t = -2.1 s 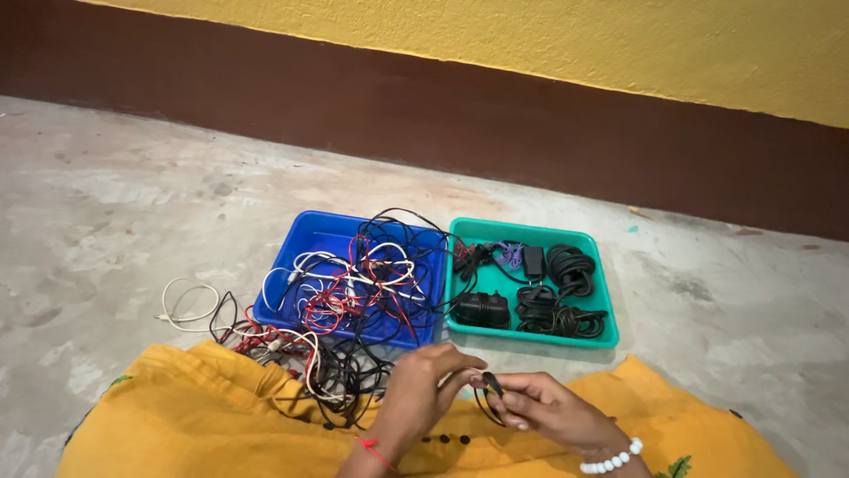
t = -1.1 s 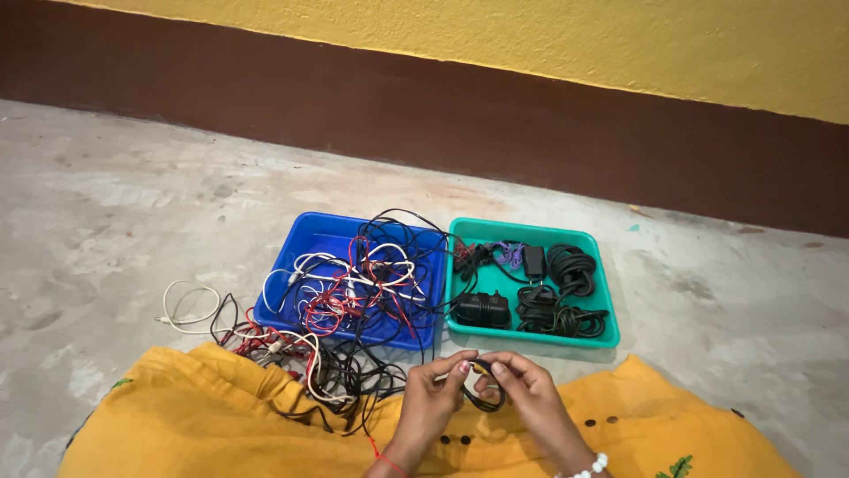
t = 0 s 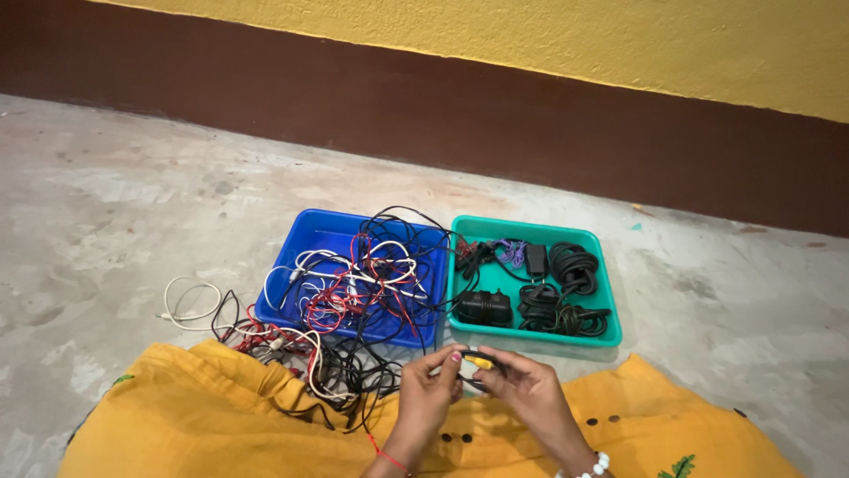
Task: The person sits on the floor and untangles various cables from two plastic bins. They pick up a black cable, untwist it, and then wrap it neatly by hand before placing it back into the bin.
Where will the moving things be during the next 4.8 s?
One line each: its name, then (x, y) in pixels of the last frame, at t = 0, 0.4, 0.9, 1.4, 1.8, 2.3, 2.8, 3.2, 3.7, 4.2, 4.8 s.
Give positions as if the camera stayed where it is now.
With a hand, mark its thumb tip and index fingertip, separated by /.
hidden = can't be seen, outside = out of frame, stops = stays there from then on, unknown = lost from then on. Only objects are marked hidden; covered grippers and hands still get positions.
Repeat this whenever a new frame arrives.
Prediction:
black cable with yellow plug: (479, 368) (483, 369) (480, 371) (480, 375) (480, 377) (477, 379) (489, 395) (494, 396) (494, 371) (499, 398) (477, 367)
left hand: (459, 355)/(470, 350) (460, 356)/(472, 353) (468, 366)/(478, 355) (478, 373)/(481, 360) (476, 372)/(478, 365) (471, 373)/(477, 368) (473, 407)/(476, 382) (473, 376)/(476, 367) (483, 394)/(480, 395) (487, 385)/(487, 382) (467, 373)/(469, 385)
right hand: (488, 378)/(480, 350) (484, 386)/(483, 351) (491, 376)/(486, 362) (487, 377)/(482, 363) (488, 379)/(481, 367) (484, 384)/(481, 373) (497, 395)/(493, 388) (510, 391)/(501, 385) (504, 370)/(504, 363) (507, 399)/(503, 391) (494, 375)/(490, 363)

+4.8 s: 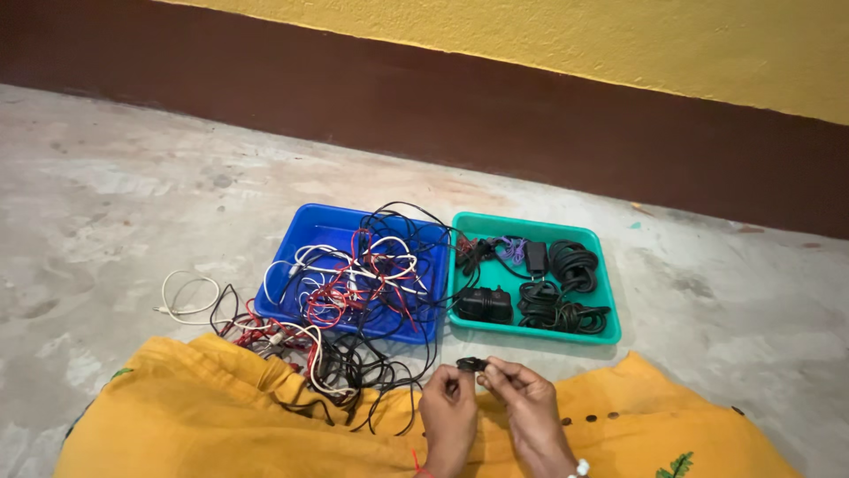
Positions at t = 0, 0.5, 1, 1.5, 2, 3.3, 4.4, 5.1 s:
left hand: (466, 371)/(468, 383) (469, 376)/(477, 379) (471, 378)/(477, 388) (456, 362)/(458, 390) (473, 368)/(476, 368) (465, 364)/(471, 384) (481, 385)/(481, 383) (463, 377)/(465, 388)
right hand: (493, 373)/(489, 362) (493, 377)/(489, 365) (482, 377)/(482, 367) (473, 385)/(471, 375) (491, 373)/(474, 371) (479, 380)/(477, 368) (491, 391)/(477, 392) (484, 386)/(478, 361)

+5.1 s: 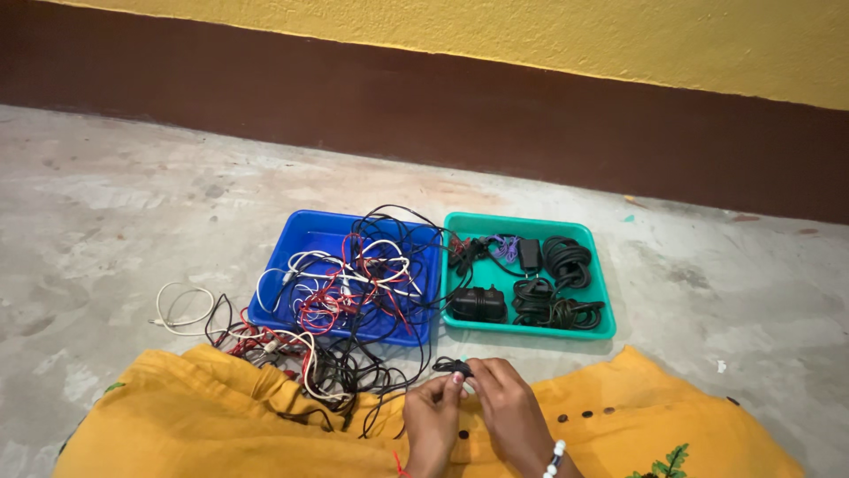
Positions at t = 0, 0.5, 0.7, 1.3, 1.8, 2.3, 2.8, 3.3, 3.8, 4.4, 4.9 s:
black cable with yellow plug: (456, 368) (454, 366) (452, 361) (461, 368) (463, 364) (468, 368) (462, 365) (467, 368) (481, 381) (476, 375) (474, 370)
left hand: (458, 377)/(460, 389) (454, 372)/(458, 389) (455, 362)/(459, 386) (457, 366)/(465, 379) (465, 374)/(467, 373) (463, 375)/(462, 382) (460, 377)/(460, 386) (459, 364)/(456, 386) (476, 375)/(467, 378) (468, 375)/(468, 376) (463, 374)/(461, 383)
right hand: (478, 386)/(471, 361) (477, 393)/(460, 353) (472, 384)/(468, 357) (470, 389)/(468, 366) (482, 379)/(471, 370) (476, 380)/(476, 368) (472, 382)/(476, 368) (471, 385)/(477, 365) (496, 378)/(475, 388) (485, 387)/(471, 390) (474, 382)/(474, 374)

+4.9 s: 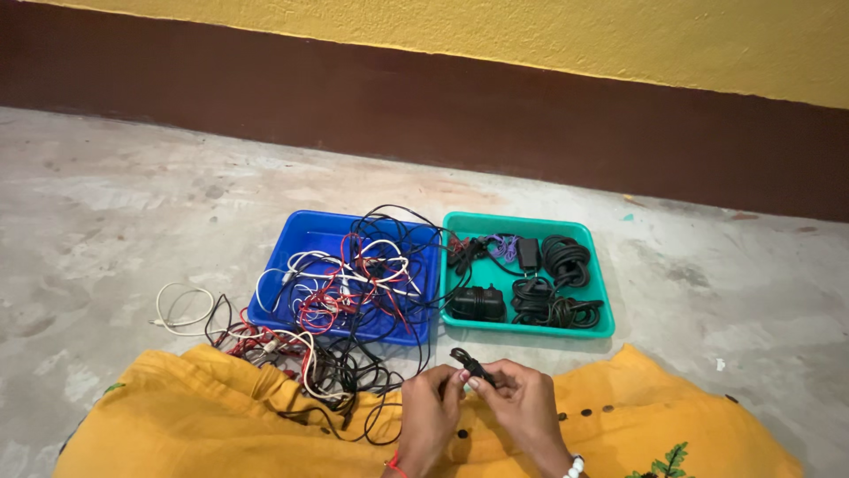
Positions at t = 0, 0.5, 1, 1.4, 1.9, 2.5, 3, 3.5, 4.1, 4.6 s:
black cable with yellow plug: (474, 368) (470, 367) (467, 369) (469, 367) (469, 365) (458, 364) (476, 373) (484, 389) (476, 371) (471, 371)
left hand: (463, 372)/(461, 381) (466, 376)/(464, 376) (468, 368)/(459, 383) (469, 370)/(468, 375) (469, 375)/(468, 383) (462, 367)/(462, 389) (475, 371)/(468, 374) (479, 388)/(474, 387) (463, 372)/(465, 371) (462, 372)/(463, 374)
right hand: (474, 380)/(474, 372) (475, 381)/(481, 366) (467, 391)/(473, 369) (489, 374)/(475, 368) (483, 379)/(480, 369) (470, 385)/(473, 372) (492, 367)/(469, 380) (497, 396)/(477, 401) (476, 384)/(463, 385) (471, 386)/(473, 373)

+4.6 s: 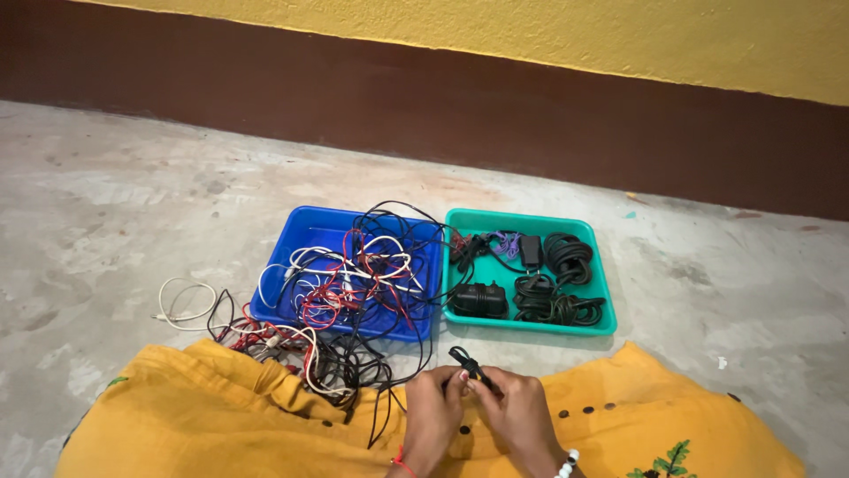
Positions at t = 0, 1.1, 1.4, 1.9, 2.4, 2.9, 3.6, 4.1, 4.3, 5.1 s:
left hand: (464, 369)/(465, 370) (470, 368)/(466, 380) (470, 368)/(471, 381) (466, 370)/(468, 380) (467, 369)/(467, 375) (465, 360)/(468, 385) (467, 372)/(463, 376) (467, 370)/(466, 374) (466, 368)/(465, 371) (465, 365)/(461, 393)
right hand: (472, 383)/(474, 369) (490, 370)/(477, 361) (488, 374)/(481, 359) (480, 375)/(477, 357) (480, 373)/(482, 333) (472, 381)/(481, 336) (483, 377)/(466, 370) (480, 380)/(475, 369) (475, 379)/(474, 366) (469, 385)/(472, 367)

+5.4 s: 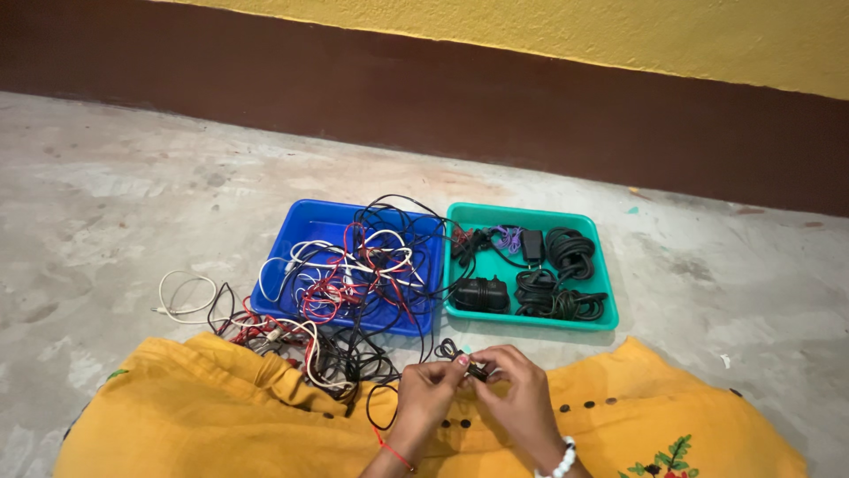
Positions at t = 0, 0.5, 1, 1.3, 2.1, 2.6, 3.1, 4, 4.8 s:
black cable with yellow plug: (466, 362) (469, 357) (470, 357) (474, 360) (465, 358) (464, 353) (470, 354) (453, 354) (437, 317)
left hand: (464, 360)/(465, 383) (472, 367)/(471, 367) (465, 367)/(464, 360) (463, 364)/(464, 365) (468, 355)/(461, 380) (466, 358)/(468, 374) (469, 360)/(468, 380) (460, 351)/(465, 385) (426, 315)/(445, 328)
right hand: (473, 381)/(474, 358) (489, 364)/(473, 368) (480, 371)/(476, 367) (477, 371)/(481, 363) (475, 375)/(477, 360) (478, 372)/(469, 357) (481, 369)/(478, 351) (474, 369)/(472, 353) (454, 424)/(444, 408)

